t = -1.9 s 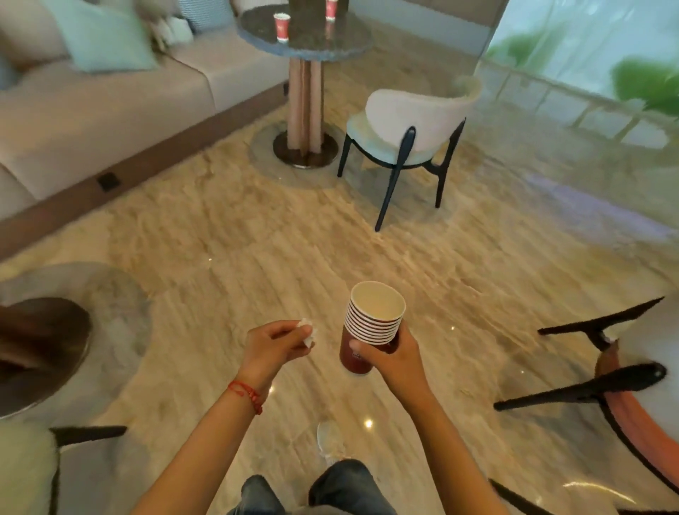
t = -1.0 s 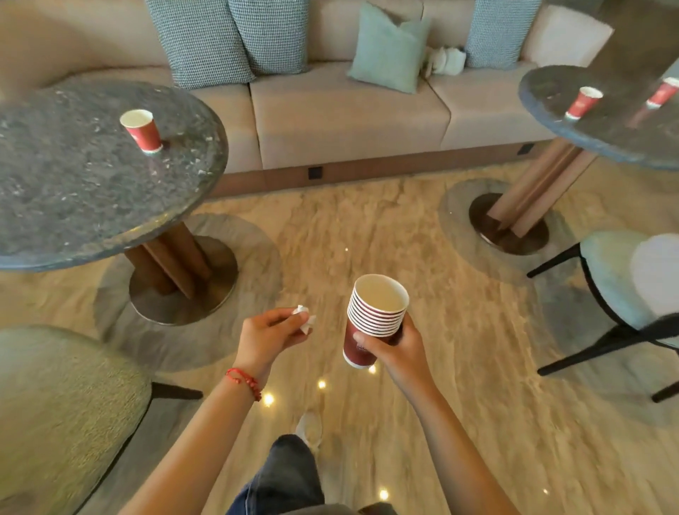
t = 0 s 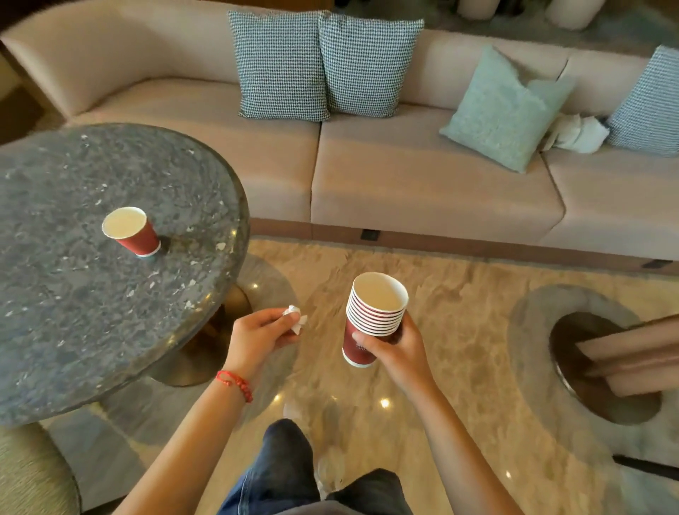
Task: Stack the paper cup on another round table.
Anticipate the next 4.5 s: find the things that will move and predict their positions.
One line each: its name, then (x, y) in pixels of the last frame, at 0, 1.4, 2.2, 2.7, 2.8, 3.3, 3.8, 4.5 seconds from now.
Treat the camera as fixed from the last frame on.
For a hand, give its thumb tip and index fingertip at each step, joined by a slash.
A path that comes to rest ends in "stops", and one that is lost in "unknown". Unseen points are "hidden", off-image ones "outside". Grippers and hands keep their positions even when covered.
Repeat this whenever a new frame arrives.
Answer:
stack of red paper cups: (375, 315) (130, 167) (111, 220) (112, 227) (106, 229) (70, 253) (195, 332) (538, 408)
crumpled white tissue: (296, 319) (137, 229) (112, 276) (103, 290) (101, 297) (116, 320) (283, 347) (567, 367)
red paper cup: (133, 231) (133, 231) (137, 239) (140, 243) (134, 247) (118, 259) (234, 307) (512, 364)
left hand: (296, 312)/(298, 313) (128, 227)/(128, 225) (108, 275)/(103, 272) (97, 288)/(94, 288) (94, 295)/(91, 295) (106, 320)/(106, 325) (279, 354)/(278, 354) (571, 373)/(574, 375)
right hand: (354, 337)/(373, 304) (143, 189)/(123, 164) (130, 241)/(105, 213) (127, 251)/(106, 222) (125, 254)/(98, 224) (112, 268)/(60, 257) (238, 306)/(197, 347) (530, 362)/(538, 414)

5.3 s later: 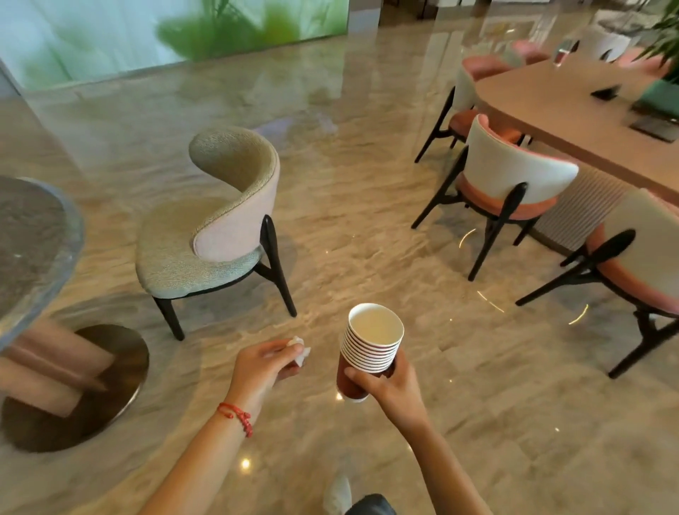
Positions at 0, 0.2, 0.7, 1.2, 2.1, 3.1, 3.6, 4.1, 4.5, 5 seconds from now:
stack of red paper cups: (371, 345) (361, 310) (350, 215) (377, 160) (321, 101) (230, 66) (145, 64) (59, 70) outside outside
crumpled white tissue: (300, 350) (301, 322) (307, 223) (343, 166) (297, 109) (222, 80) (142, 80) (65, 89) (6, 95) outside
red paper cup: (351, 385) (346, 342) (337, 239) (367, 179) (319, 116) (238, 76) (158, 75) (79, 76) (14, 81) outside
left hand: (303, 346)/(302, 342) (303, 317)/(302, 315) (308, 218)/(308, 218) (343, 163)/(343, 162) (297, 107)/(296, 106) (221, 79)/(220, 78) (140, 80)/(139, 79) (62, 88)/(62, 88) (1, 96)/(2, 92) outside
right hand: (346, 377)/(362, 348) (343, 331)/(355, 309) (334, 226)/(347, 219) (366, 169)/(374, 161) (316, 108)/(319, 101) (234, 72)/(225, 65) (154, 73)/(141, 65) (74, 72)/(58, 77) (8, 77)/outside outside

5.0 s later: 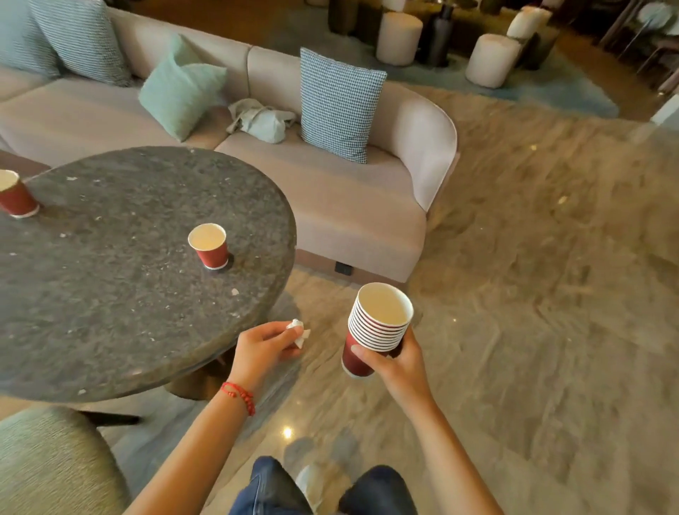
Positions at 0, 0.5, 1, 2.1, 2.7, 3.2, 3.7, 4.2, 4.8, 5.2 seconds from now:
stack of red paper cups: (378, 324) (306, 232) (231, 200) (209, 234) (191, 221) (161, 279) outside outside hidden hidden
crumpled white tissue: (299, 332) (255, 267) (212, 265) (180, 270) (176, 266) (176, 341) outside outside hidden hidden
red paper cup: (358, 361) (307, 262) (241, 227) hidden hidden hidden hidden hidden hidden hidden
red paper cup: (210, 246) (210, 246) (210, 246) hidden (207, 245) (194, 299) outside outside hidden hidden
left hand: (300, 326)/(303, 329) (252, 262)/(253, 262) (208, 260)/(211, 258) (176, 269)/(176, 264) (172, 265)/(171, 261) (168, 341)/(165, 342) outside outside unknown
right hand: (354, 353)/(374, 316) (301, 254)/(300, 231) (232, 221)/(224, 198) (218, 262)/(201, 227) (202, 248)/(187, 217) (192, 302)/(156, 277) outside outside unknown

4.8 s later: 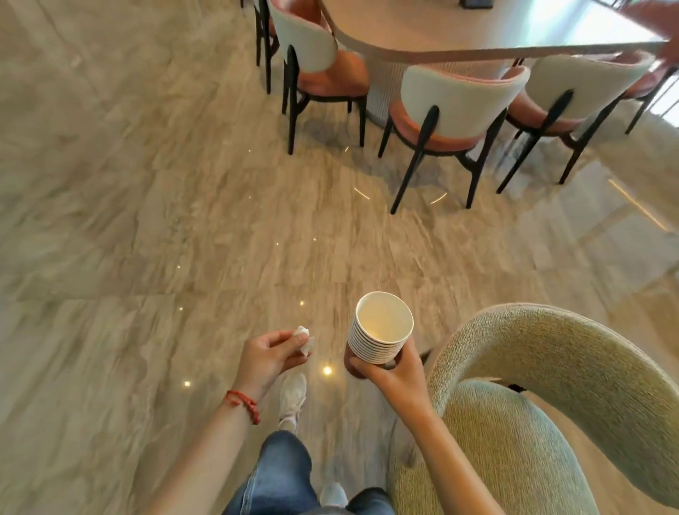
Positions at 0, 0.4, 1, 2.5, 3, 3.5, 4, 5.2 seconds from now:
stack of red paper cups: (380, 330) (395, 221) (506, 166) outside outside outside outside hidden
crumpled white tissue: (304, 340) (334, 220) (463, 156) outside outside outside outside outside
red paper cup: (355, 364) (369, 243) (478, 178) outside outside outside outside outside
left hand: (306, 334)/(305, 333) (336, 214)/(336, 215) (467, 151)/(465, 154) outside outside outside outside outside
right hand: (350, 362)/(379, 325) (367, 240)/(394, 218) (476, 174)/(506, 165) outside outside outside outside unknown

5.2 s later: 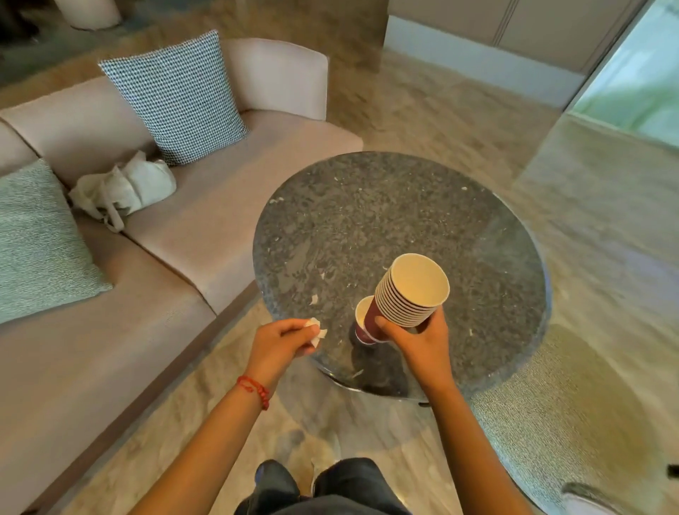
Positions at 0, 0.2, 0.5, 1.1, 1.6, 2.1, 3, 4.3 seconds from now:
stack of red paper cups: (408, 294) (400, 284) (392, 296) (384, 313) (467, 386) outside outside outside
crumpled white tissue: (316, 331) (315, 320) (318, 306) (322, 300) (406, 330) outside outside outside
red paper cup: (366, 324) (366, 324) (366, 324) (394, 357) (421, 389) outside outside outside
left hand: (315, 327)/(315, 323) (315, 316)/(316, 312) (319, 301)/(318, 300) (325, 296)/(327, 293) (409, 329)/(411, 326) outside outside outside
right hand: (375, 322)/(412, 285) (369, 309)/(404, 276) (364, 316)/(396, 289) (356, 329)/(391, 306) (420, 377)/(469, 381) outside outside outside

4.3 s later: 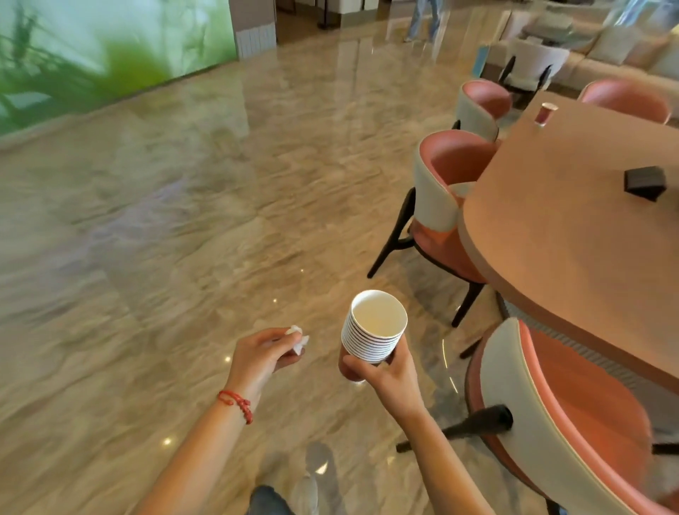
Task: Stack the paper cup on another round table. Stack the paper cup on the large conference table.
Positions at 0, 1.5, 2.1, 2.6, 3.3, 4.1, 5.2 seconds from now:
stack of red paper cups: (373, 331) (376, 87) (418, 65) (460, 69) (521, 80) (567, 89) (550, 93)
crumpled white tissue: (298, 340) (348, 85) (396, 66) (443, 67) (504, 77) (536, 86) (525, 82)
red paper cup: (351, 367) (365, 93) (407, 68) (446, 71) (506, 82) (553, 90) hidden
red paper cup: (545, 114) (545, 114) (545, 114) (545, 114) (545, 114) (545, 114) (536, 93)
left hand: (300, 334)/(301, 334) (350, 84)/(350, 83) (398, 65)/(398, 65) (445, 65)/(445, 67) (506, 75)/(506, 77) (538, 85)/(538, 86) (527, 82)/(527, 81)
right hand: (346, 363)/(371, 329) (363, 91)/(378, 87) (405, 68)/(420, 65) (446, 71)/(462, 68) (507, 81)/(525, 80) (551, 91)/(568, 88) (534, 95)/(550, 92)

